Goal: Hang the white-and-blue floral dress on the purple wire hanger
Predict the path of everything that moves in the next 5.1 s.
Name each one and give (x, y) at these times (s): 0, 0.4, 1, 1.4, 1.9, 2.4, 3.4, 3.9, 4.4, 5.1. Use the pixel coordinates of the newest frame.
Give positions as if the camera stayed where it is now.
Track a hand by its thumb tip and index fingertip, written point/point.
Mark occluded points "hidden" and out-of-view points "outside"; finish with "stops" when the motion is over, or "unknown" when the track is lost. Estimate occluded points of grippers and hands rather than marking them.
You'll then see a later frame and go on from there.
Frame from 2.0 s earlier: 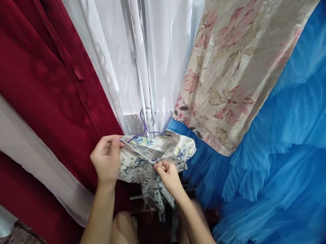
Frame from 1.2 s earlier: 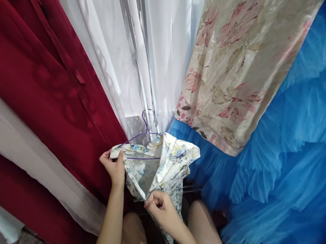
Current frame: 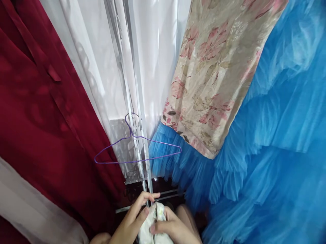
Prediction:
white-and-blue floral dress: (154, 226) (154, 229) (162, 221) (158, 201) (142, 207) (137, 193) (117, 210) outside (145, 193) (136, 201)
purple wire hanger: (137, 146) (137, 146) (137, 146) (137, 146) (129, 153) (132, 147) (75, 162) (69, 219) (151, 134) (142, 149)
right hand: (151, 234)/(149, 219) outside (187, 181)/(186, 184) (170, 138)/(170, 137) (156, 149)/(157, 149) (158, 157)/(156, 155) (119, 216)/(123, 204) (143, 213)/(135, 169) (180, 159)/(182, 133) (160, 200)/(159, 190)

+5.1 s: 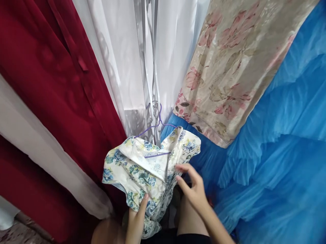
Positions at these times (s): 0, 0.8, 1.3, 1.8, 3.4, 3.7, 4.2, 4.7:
white-and-blue floral dress: (153, 180) (159, 194) (162, 188) (157, 179) (169, 167) (173, 172) (180, 170) (175, 207)
left hand: (146, 194)/(138, 184) (139, 213)/(131, 206) (178, 215)/(178, 223) (171, 218)/(175, 219) unknown
right hand: (178, 176)/(176, 169) (176, 208)/(182, 218) (178, 213)/(182, 225) (176, 151)/(174, 156) (180, 174)/(180, 182) (190, 178)/(191, 189) (187, 178)/(185, 176) (187, 217)/(173, 206)

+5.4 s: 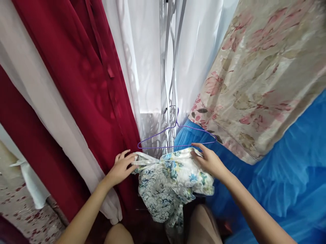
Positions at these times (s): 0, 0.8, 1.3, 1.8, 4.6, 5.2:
white-and-blue floral dress: (171, 183) (176, 177) (181, 182) (170, 183) hidden (157, 195)
purple wire hanger: (177, 134) (180, 138) (175, 136) (175, 135) (169, 145) (169, 145)
left hand: (137, 165)/(140, 160) (147, 143)/(153, 145) (143, 140)/(145, 140) (138, 141)/(138, 146) unknown
right hand: (193, 152)/(191, 145) (209, 164)/(223, 141) unknown

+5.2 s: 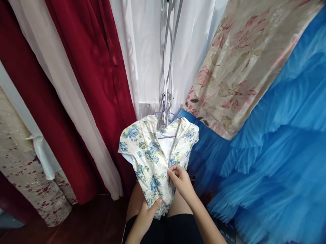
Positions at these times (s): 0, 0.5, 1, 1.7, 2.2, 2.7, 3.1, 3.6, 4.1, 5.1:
white-and-blue floral dress: (155, 163) (161, 164) (159, 156) (164, 160) (167, 160) (171, 157) (172, 187) (186, 172) (168, 164) (175, 156)
purple wire hanger: (165, 121) (165, 121) (165, 121) (165, 121) (165, 121) (165, 121) (165, 121) (165, 121) (161, 122) (166, 111)
left hand: (161, 195)/(161, 188) (169, 198)/(167, 187) (169, 173)/(160, 166) (165, 170)/(163, 170) (155, 115)/(156, 116) (141, 140)/(142, 144) (183, 144)/(181, 148) (176, 170)/(169, 173) (150, 146)/(142, 154) (147, 114)/(143, 119)
right hand: (168, 169)/(170, 171) (168, 170)/(170, 178) (169, 172)/(171, 180) (166, 119)/(165, 124) (165, 131)/(165, 135) (173, 147)/(173, 151) (173, 168)/(171, 164) (197, 141)/(200, 141) (177, 123)/(181, 124) (194, 111)/(192, 112)

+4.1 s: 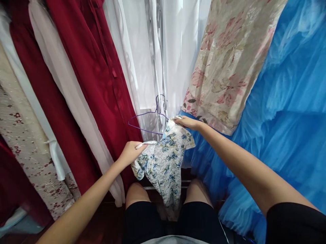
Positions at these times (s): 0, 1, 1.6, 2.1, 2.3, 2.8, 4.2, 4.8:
white-and-blue floral dress: (166, 163) (171, 155) (131, 191) (167, 164) (166, 160) (161, 157) (165, 160) (167, 152)
purple wire hanger: (155, 121) (159, 110) (119, 159) (170, 118) (170, 114) (167, 114) (166, 122) (166, 122)
left hand: (147, 146)/(140, 154) (143, 115)/(140, 121) (138, 121)/(145, 135) (139, 137)/(155, 137) (131, 136)/(144, 132) (141, 142)/(141, 136) (154, 171)/(152, 168) (174, 176)/(172, 174)
right hand: (173, 123)/(177, 124) (186, 109)/(185, 111) (154, 137)/(153, 132) (205, 125)/(204, 132) (201, 120)/(197, 120) (197, 122)/(194, 121) (165, 165)/(167, 174) (172, 172)/(175, 177)

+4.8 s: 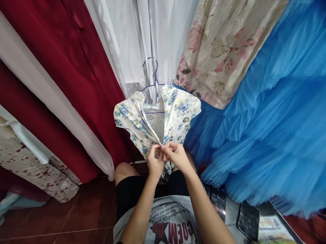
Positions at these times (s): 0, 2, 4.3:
white-and-blue floral dress: (157, 129) (168, 158) (156, 138)
left hand: (164, 151)/(162, 149) (173, 138)/(175, 138) (122, 102)/(122, 104)
right hand: (163, 147)/(165, 152) (177, 133)/(167, 136) (194, 94)/(184, 101)

